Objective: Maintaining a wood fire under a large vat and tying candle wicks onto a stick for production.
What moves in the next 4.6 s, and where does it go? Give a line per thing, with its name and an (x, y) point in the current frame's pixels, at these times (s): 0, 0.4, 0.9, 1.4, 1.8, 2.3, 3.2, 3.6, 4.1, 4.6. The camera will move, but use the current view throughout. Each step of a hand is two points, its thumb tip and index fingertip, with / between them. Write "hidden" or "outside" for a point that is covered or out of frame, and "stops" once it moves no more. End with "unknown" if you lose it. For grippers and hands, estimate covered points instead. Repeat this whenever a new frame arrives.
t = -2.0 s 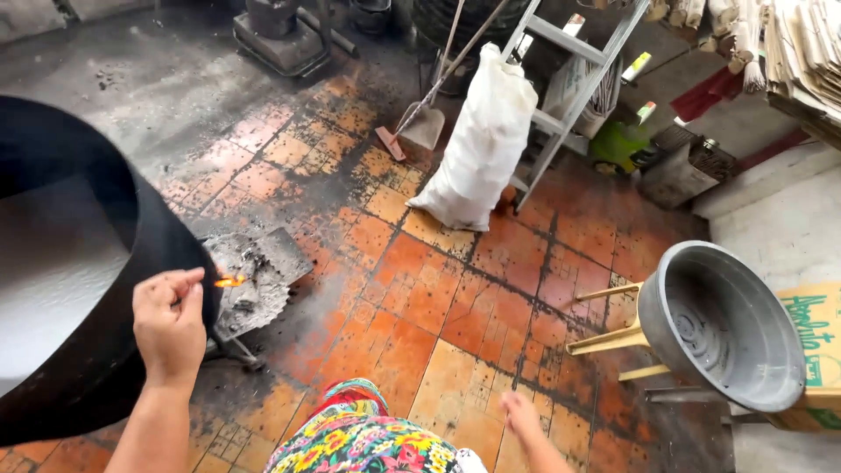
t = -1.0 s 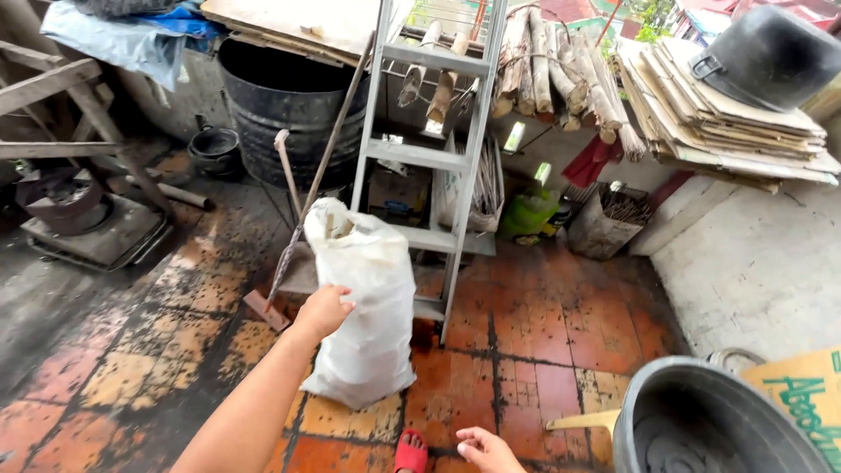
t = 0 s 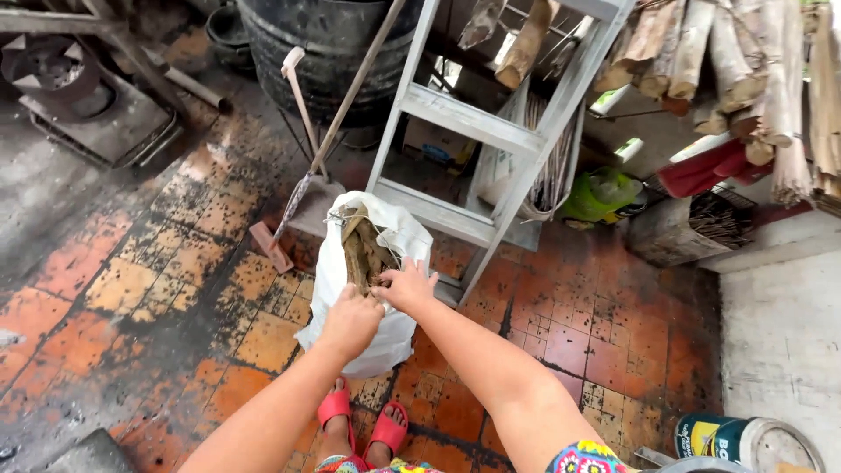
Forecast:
white sack of firewood: (365, 282) (363, 304) (351, 337) (345, 370) (338, 366) (335, 356) (345, 327) (341, 338) (343, 353) (344, 343)
long straight pale stick: hidden hidden hidden hidden hidden (297, 363) (396, 335) (399, 336) (403, 343) (416, 341)
left hand: (376, 313)/(375, 318) (349, 393)/(352, 391) (347, 352)/(331, 339) (316, 315)/(300, 320) (321, 344)/(318, 337) (320, 357)/(319, 355) (346, 354)/(371, 338) (321, 330)/(327, 312) (332, 329)/(327, 323) (341, 359)/(329, 359)
right hand: (376, 290)/(382, 279) (395, 323)/(384, 299) (404, 368)/(377, 341) (392, 419)/(358, 397) (396, 388)/(363, 367) (394, 376)/(368, 380) (395, 335)/(390, 343) (398, 345)/(387, 352) (400, 355)/(392, 365) (416, 349)/(405, 361)

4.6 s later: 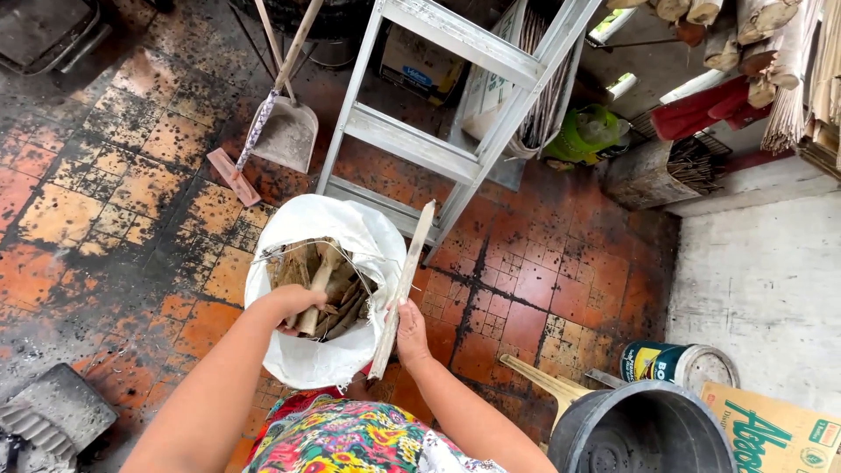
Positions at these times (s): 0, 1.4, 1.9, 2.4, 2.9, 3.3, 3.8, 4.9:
white sack of firewood: (325, 289) (324, 292) (330, 274) (337, 261) (324, 255) (302, 265) (220, 300) hidden
long straight pale stick: (402, 289) (372, 268) (387, 259) (410, 210) (409, 168) (359, 113) (39, 365) outside
forked pale stick: hidden (294, 295) (289, 292) (144, 392) outside outside outside outside
split stick with bark and a pale face: hidden hidden (330, 277) (210, 333) outside outside outside outside
short dark stick: hidden hidden hidden (220, 387) outside outside outside outside
left hand: (324, 308)/(310, 306) (322, 314)/(305, 316) (306, 334)/(288, 325) (171, 407)/(172, 396) outside outside outside (25, 455)/(47, 446)
right hand: (402, 298)/(391, 309) (375, 291)/(376, 297) (383, 272)/(381, 273) (407, 228)/(402, 234) (402, 178)/(408, 188) (356, 145)/(375, 146) (97, 377)/(113, 375) outside

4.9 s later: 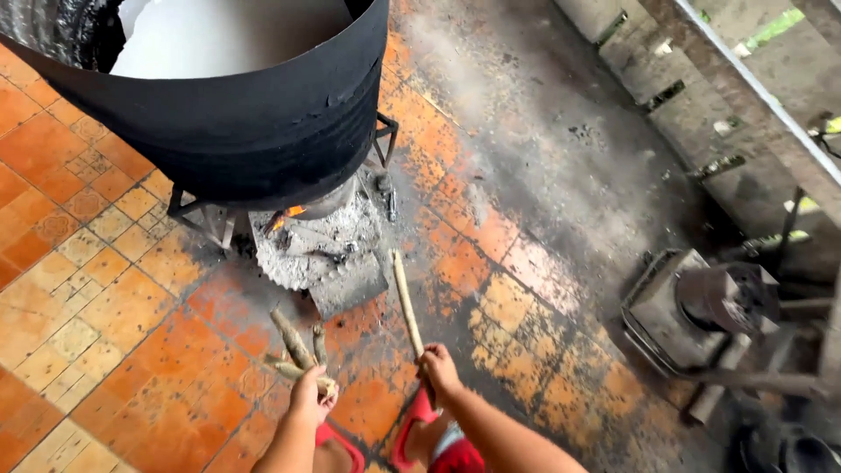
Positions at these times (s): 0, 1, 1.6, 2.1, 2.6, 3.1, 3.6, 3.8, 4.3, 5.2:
long straight pale stick: (411, 322) (347, 278) (284, 278) (301, 250) (311, 240) (310, 264) (317, 270) (324, 249) (324, 231) (331, 209)
forked pale stick: (297, 373) (286, 332) (328, 320) stops
split stick with bark and a pale face: (293, 340) (278, 320) (320, 333) stops
short dark stick: (319, 348) (299, 312) stops
left hand: (323, 365)/(324, 374) (289, 317)/(281, 336) (320, 289)/(320, 288) (327, 255)/(329, 255) (324, 242)/(325, 246) (314, 277)/(304, 266) (320, 275)/(318, 264) (322, 262)/(321, 250) (321, 235)/(325, 231) (299, 255)/(298, 253)
right hand: (422, 363)/(420, 355) (363, 310)/(360, 299) (353, 298)/(355, 279) (372, 273)/(377, 261) (384, 266)/(387, 258) (385, 266)/(387, 259) (387, 267)/(387, 259) (386, 266)/(385, 259) (367, 284)/(361, 270) (402, 264)/(399, 256)

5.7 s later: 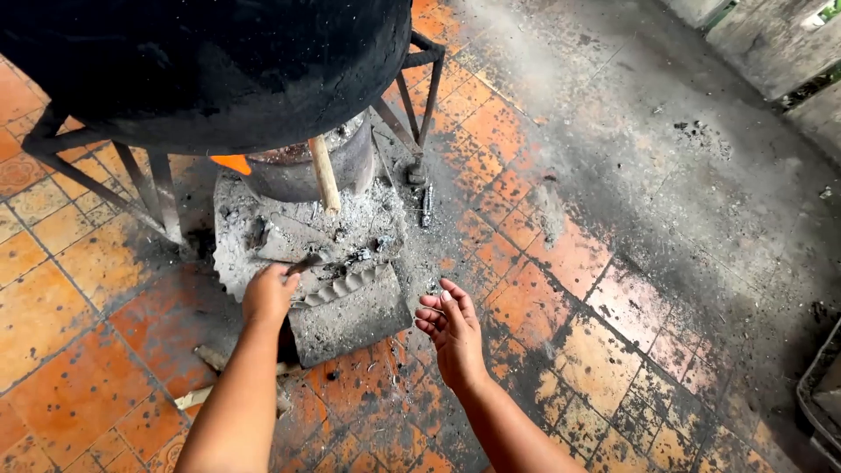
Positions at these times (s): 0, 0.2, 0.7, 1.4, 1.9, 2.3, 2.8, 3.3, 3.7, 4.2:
forked pale stick: (197, 395) (197, 395) (197, 395) (194, 405) (324, 381) (360, 342) (275, 237) (263, 172) (252, 160) (252, 160)
split stick with bark and a pale face: (213, 359) (213, 359) (213, 359) (213, 359) (213, 359) (213, 359) (213, 359) (213, 359) (221, 372) (231, 388)
small charred stick: (302, 265) (262, 253) hidden hidden hidden hidden hidden hidden hidden hidden
left hand: (295, 275)/(286, 273) (264, 275)/(261, 285) (211, 263)/(199, 250) (282, 382)/(281, 374) (303, 306)/(298, 294) (326, 403)/(333, 393) (262, 277)/(273, 280) (250, 186)/(243, 183) (225, 206)/(218, 211) (289, 399)/(260, 409)
right hand: (447, 295)/(443, 282) (440, 298)/(435, 286) (425, 297)/(423, 286) (368, 329)/(374, 314) (314, 360)/(324, 345) (342, 318)/(343, 311) (336, 332)/(346, 312) (351, 330)/(358, 313) (355, 338)/(364, 322) (352, 338)/(367, 321)

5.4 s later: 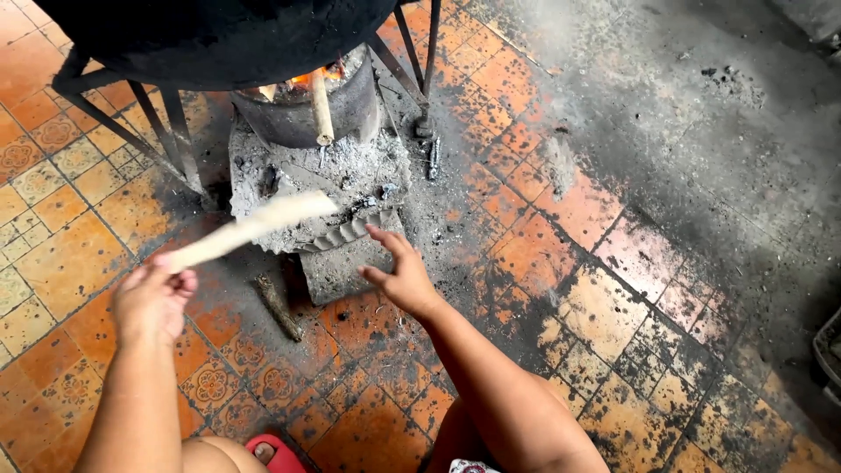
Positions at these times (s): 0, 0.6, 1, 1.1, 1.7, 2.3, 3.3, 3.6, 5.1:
split stick with bark and a pale face: (243, 233) (171, 125) (160, 149) (166, 149) (180, 155) (221, 141) (236, 135) (248, 101) (233, 87)
short dark stick: (277, 307) (277, 307) (277, 307) (277, 307) (277, 307) (277, 307) hidden hidden (330, 225)
left hand: (168, 265)/(175, 261) (150, 173)/(157, 177) (149, 214)/(153, 213) (152, 219)/(157, 220) (149, 225)/(151, 224) (193, 197)/(194, 196) (215, 182)/(212, 182) (241, 110)/(234, 115) (331, 271)/(332, 269)
right hand: (359, 272)/(364, 229) (356, 273)/(365, 244) (358, 272)/(368, 245) (358, 274)/(368, 246) (358, 279)/(366, 253) (361, 285)/(369, 256) (362, 284)/(371, 257) (362, 284)/(372, 257) (389, 229)/(397, 219)

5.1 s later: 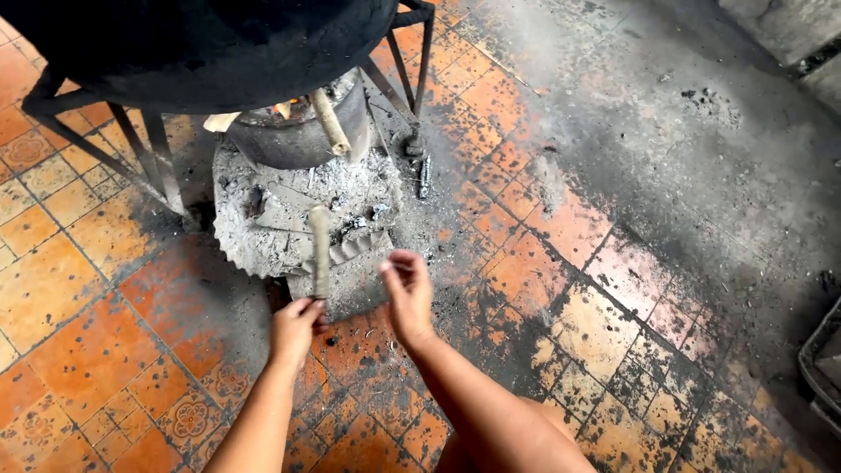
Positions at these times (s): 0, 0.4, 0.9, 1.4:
short dark stick: (319, 259) (379, 124) (347, 78) hidden
left hand: (319, 305)/(320, 302) (382, 178)/(383, 178) (350, 95)/(344, 87) (388, 127)/(359, 90)
right hand: (382, 265)/(390, 254) (457, 242)/(464, 240) (467, 242)/(472, 241) (455, 243)/(463, 241)

